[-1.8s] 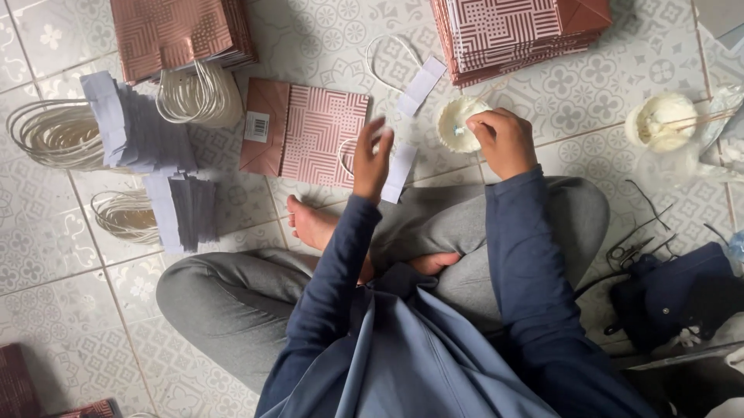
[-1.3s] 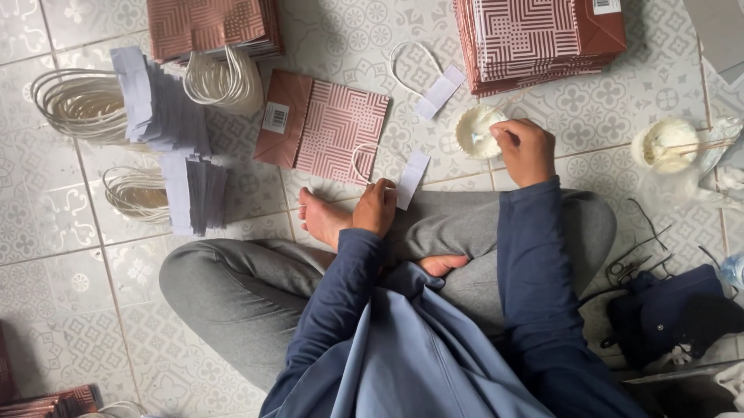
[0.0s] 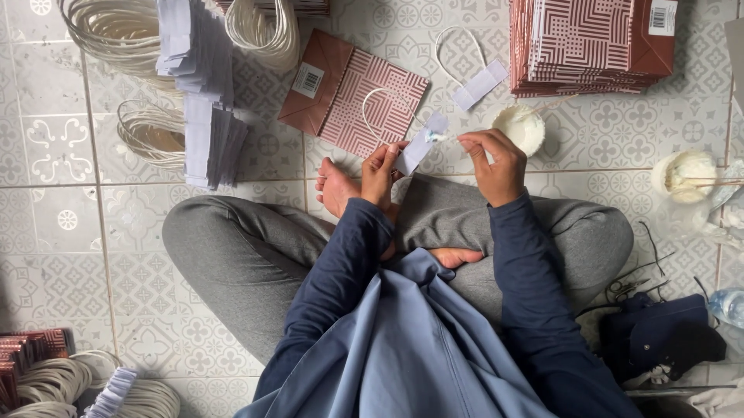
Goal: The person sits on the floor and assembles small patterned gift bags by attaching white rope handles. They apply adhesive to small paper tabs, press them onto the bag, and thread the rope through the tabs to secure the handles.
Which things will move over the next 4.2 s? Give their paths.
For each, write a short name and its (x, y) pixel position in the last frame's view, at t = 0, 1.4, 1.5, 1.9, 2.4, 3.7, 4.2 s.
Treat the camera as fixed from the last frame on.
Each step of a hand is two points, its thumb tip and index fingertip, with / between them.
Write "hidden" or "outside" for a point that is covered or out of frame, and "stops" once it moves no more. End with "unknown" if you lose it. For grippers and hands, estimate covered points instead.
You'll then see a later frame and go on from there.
thin glue applicator stick: (453, 138) (459, 128) (458, 129) (450, 138) (421, 176) (415, 164) (427, 164)
right hand: (464, 136)/(458, 135) (469, 132)/(463, 131) (464, 136)/(458, 135) (461, 139)/(455, 139) (423, 174)/(419, 175) (422, 165)/(417, 164) (437, 163)/(436, 158)

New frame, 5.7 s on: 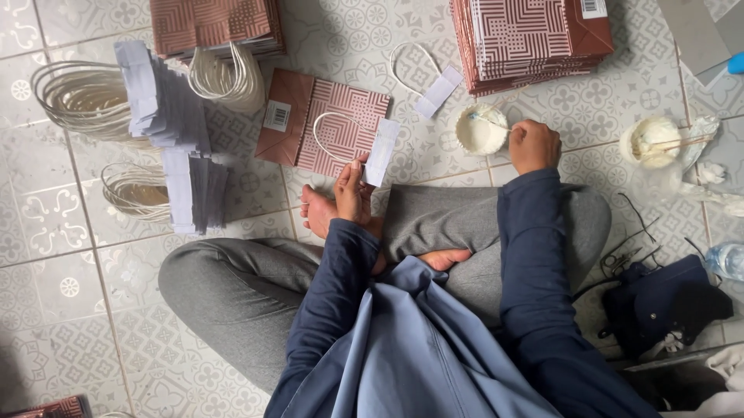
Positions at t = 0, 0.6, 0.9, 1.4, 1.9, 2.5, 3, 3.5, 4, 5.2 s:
white rope handle with paper tab: (365, 147) (422, 163) (492, 141) (456, 115) (383, 177) (382, 164) (377, 178) stops
left hand: (356, 161)/(365, 156) (400, 173)/(415, 169) (421, 193)/(420, 199) (371, 164)/(360, 138) (348, 161)/(346, 158) (343, 167)/(340, 163) (355, 168)/(353, 165) (358, 168)/(354, 165) stops
right hand: (519, 131)/(515, 130) (418, 150)/(419, 133) (485, 119)/(467, 116) (477, 114)/(465, 112) (409, 162)/(402, 156) (402, 142)/(394, 139) (393, 148)/(386, 151) stops

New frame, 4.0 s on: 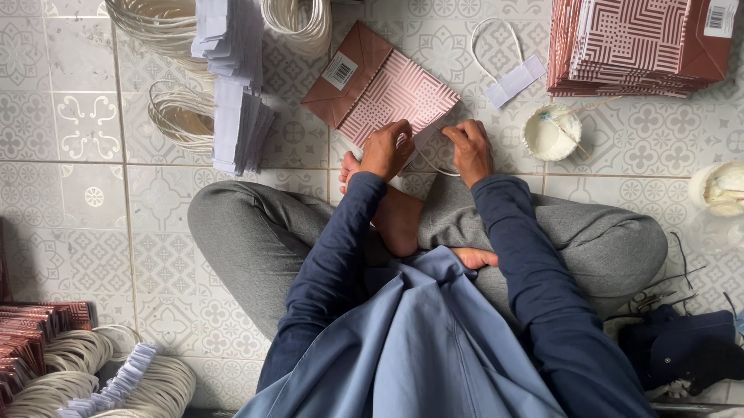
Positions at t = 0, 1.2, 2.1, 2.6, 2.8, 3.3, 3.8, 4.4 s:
patterned copper gift bag: (380, 89) (381, 91) (385, 92) (382, 94) (381, 89) (374, 78) (371, 79) (366, 82)
white rope handle with paper tab: (434, 159) (436, 160) (439, 160) (446, 166) (447, 164) (448, 149) stops
left hand: (412, 141)/(408, 137) (415, 144)/(410, 140) (418, 148)/(414, 139) (437, 127)/(430, 123) (437, 125)/(450, 103) (450, 132)/(452, 96) stops
right hand: (455, 131)/(443, 131) (456, 133)/(442, 133) (452, 134)/(446, 135) (453, 132)/(446, 129) (455, 131)/(449, 125) (469, 114)/(462, 95) (455, 93)/(447, 79) (452, 88)/(455, 78)

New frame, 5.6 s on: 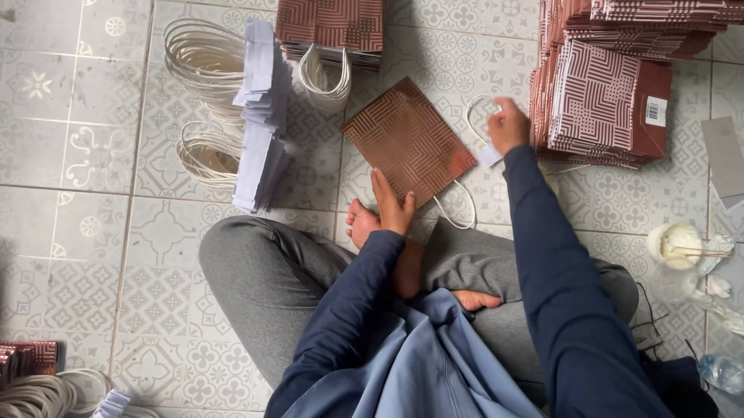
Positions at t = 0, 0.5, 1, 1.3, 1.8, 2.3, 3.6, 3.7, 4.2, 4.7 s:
white rope handle with paper tab: (457, 207) (461, 201) (450, 187) (433, 167) (428, 167) (436, 179) (444, 202) stops
white rope handle with paper tab: (487, 135) (499, 129) (591, 159) (511, 199) (444, 190) (434, 206) (443, 217) stops
left hand: (412, 194)/(376, 167) (433, 198)/(429, 162) (424, 189)/(424, 169) (412, 179)/(417, 168) (409, 176)/(405, 179) (415, 184)/(420, 173) (410, 202)/(421, 177) stops
right hand: (491, 116)/(492, 102) (510, 94)/(506, 88) (620, 182)/(618, 178) (532, 215)/(529, 205) (476, 198)/(473, 191) (460, 200)/(455, 191) stops

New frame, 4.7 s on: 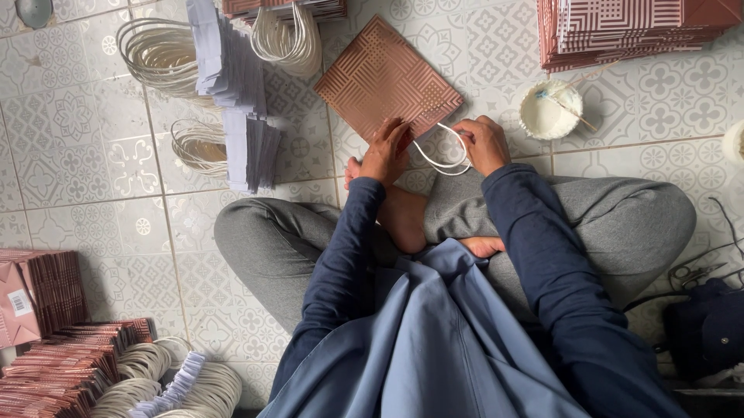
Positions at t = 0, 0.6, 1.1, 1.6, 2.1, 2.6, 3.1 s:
left hand: (403, 153)/(409, 124) (413, 149)/(410, 122) (411, 152)/(408, 127) (412, 153)/(406, 130) (410, 147)/(409, 122) (417, 148)/(409, 122) (403, 162)/(402, 145)
right hand: (461, 138)/(454, 131) (460, 138)/(453, 130) (460, 139)/(453, 130) (460, 140)/(454, 128) (465, 130)/(459, 122) (458, 97)/(457, 84) (369, 110)/(355, 86)

